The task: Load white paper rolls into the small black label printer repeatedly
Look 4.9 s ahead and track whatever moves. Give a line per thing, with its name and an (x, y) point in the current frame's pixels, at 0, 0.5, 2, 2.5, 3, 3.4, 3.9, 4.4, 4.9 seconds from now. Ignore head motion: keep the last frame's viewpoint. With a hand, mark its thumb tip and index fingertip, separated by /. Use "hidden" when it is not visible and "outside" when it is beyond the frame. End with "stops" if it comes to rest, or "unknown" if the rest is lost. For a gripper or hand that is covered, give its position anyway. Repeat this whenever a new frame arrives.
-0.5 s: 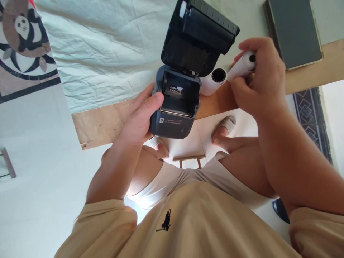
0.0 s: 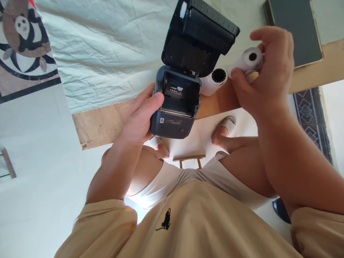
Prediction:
small black label printer: (179, 90) (177, 82) (178, 87) (176, 99) (174, 100) (174, 100) (174, 99) (173, 93) (173, 96)
white paper roll with narrow core: (247, 62) (193, 95) (178, 105) hidden hidden hidden hidden hidden hidden
left hand: (161, 88)/(172, 96) (160, 86)/(173, 97) (172, 117)/(163, 68) (171, 121)/(162, 70) (166, 104)/(170, 85) (168, 103)/(170, 85) (169, 103)/(170, 86) (144, 82)/(172, 78) (134, 76)/(169, 88)
right hand: (238, 79)/(247, 40) (187, 107)/(195, 95) (216, 88)/(221, 82) (205, 103)/(216, 119) (185, 108)/(205, 130) (184, 107)/(204, 129) (184, 107)/(202, 127) (186, 100)/(198, 125) (185, 102)/(200, 124)

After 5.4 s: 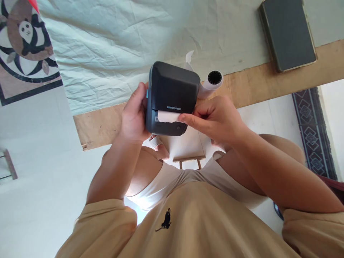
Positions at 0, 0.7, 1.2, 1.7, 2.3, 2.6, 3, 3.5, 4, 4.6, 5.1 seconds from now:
small black label printer: (172, 97) (174, 87) (173, 88) (171, 90) (171, 90) (173, 89) (172, 89) (172, 90) (173, 90) (172, 90) (170, 88)
white paper roll with narrow core: hidden (176, 111) (182, 111) (257, 55) (252, 57) stops
white paper roll with wide black core: (211, 82) (211, 82) (211, 82) (211, 82) (211, 82) (210, 85) (216, 87) (213, 84) (214, 84) (212, 88) (190, 88)
left hand: (128, 80)/(164, 92) (157, 104)/(170, 95) (152, 97)/(170, 98) (150, 88)/(168, 90) (153, 88)/(167, 94) (153, 88)/(168, 94) (152, 88)/(167, 96) (153, 88)/(168, 93) (153, 88)/(170, 91) (153, 89)/(169, 91) (150, 88)/(168, 90)
right hand: (178, 117)/(207, 128) (186, 100)/(183, 100) (195, 119)/(185, 98) (235, 69)/(252, 63) (246, 76)/(250, 53) (211, 102)/(207, 76) (208, 96)/(212, 83) (213, 95)/(212, 75) (213, 97)/(206, 75) (209, 95)/(204, 82) (196, 103)/(187, 75)

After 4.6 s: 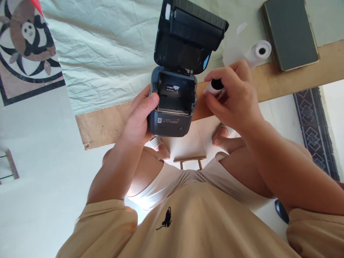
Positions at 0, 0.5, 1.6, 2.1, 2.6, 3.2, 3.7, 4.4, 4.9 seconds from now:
small black label printer: (174, 89) (172, 87) (171, 89) (173, 89) (175, 89) (174, 100) stops
white paper roll with wide black core: (214, 87) (193, 87) (172, 97) (173, 101) (176, 106) hidden hidden hidden hidden
left hand: (155, 88)/(171, 90) (152, 87)/(169, 89) (156, 91)/(169, 94) (170, 113)/(163, 76) (172, 119)/(164, 74) (165, 111)/(165, 80) (166, 104)/(168, 92) (165, 101)/(169, 89) (157, 90)/(168, 86)
right hand: (211, 95)/(206, 81) (199, 102)/(190, 73) (184, 99)/(182, 99) (174, 121)/(174, 116) (211, 90)/(217, 70) (181, 109)/(183, 74) (179, 111)/(181, 73) stops

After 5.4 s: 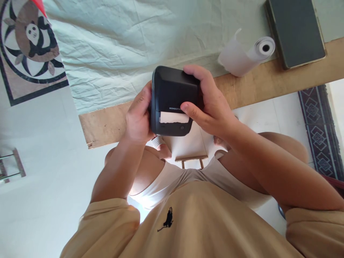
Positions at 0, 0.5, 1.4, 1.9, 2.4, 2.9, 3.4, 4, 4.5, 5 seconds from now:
small black label printer: (175, 100) (174, 99) (174, 100) (174, 100) (177, 99) (179, 89) (179, 89) (176, 84) (177, 90) (177, 90)
white paper roll with wide black core: hidden hidden hidden hidden hidden (183, 98) (181, 106) (190, 102) (235, 74) (221, 77)
left hand: (146, 81)/(171, 87) (140, 83)/(165, 91) (137, 81)/(168, 88) (143, 81)/(161, 101) (142, 73)/(176, 83) (161, 88)/(176, 82) (166, 94)/(178, 90) (161, 87)/(176, 90) (157, 86)/(174, 86) (158, 85)/(174, 85)
right hand: (181, 107)/(182, 72) (178, 115)/(181, 71) (178, 116)/(181, 72) (177, 119)/(181, 72) (177, 122)/(185, 70) (211, 71)/(228, 55) (196, 91)/(198, 94) (197, 110)/(189, 90) (210, 83)/(220, 84) (206, 91)/(215, 73)

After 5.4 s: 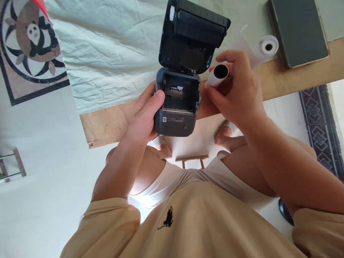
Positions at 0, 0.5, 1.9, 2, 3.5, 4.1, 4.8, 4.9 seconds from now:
white paper roll with narrow core: (263, 51) (260, 54) (251, 63) (249, 63) hidden (178, 94) (181, 106) (181, 107)
left hand: (160, 85)/(176, 85) (162, 84)/(175, 89) (160, 86)/(176, 88) (161, 86)/(175, 89) (162, 87)/(174, 93) (164, 90)/(173, 94) (178, 116)/(166, 70) (178, 117)/(166, 69)
right hand: (209, 93)/(215, 66) (256, 73)/(264, 35) (244, 79)/(253, 42) (248, 79)/(257, 38) unknown

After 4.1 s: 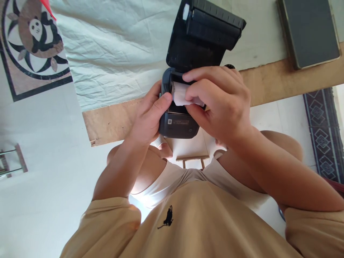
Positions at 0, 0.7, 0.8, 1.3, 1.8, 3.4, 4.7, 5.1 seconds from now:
small black label printer: (181, 87) (186, 88) (186, 88) (185, 100) (184, 101) (188, 90) (184, 89) (185, 89)
white paper roll with narrow core: (184, 93) (187, 105) (187, 106) hidden hidden (183, 107) hidden (274, 60)
left hand: (170, 88)/(179, 93) (184, 116)/(172, 67) (184, 117)/(172, 67) (182, 116)/(170, 69) (176, 102)/(180, 85) (161, 79)/(179, 86) (163, 84)/(181, 86) (165, 85)/(179, 87)
right hand: (192, 97)/(191, 99) (207, 108)/(209, 100) (228, 87)/(229, 74) (207, 97)/(222, 112) (189, 110)/(214, 118) (213, 93)/(222, 118) unknown

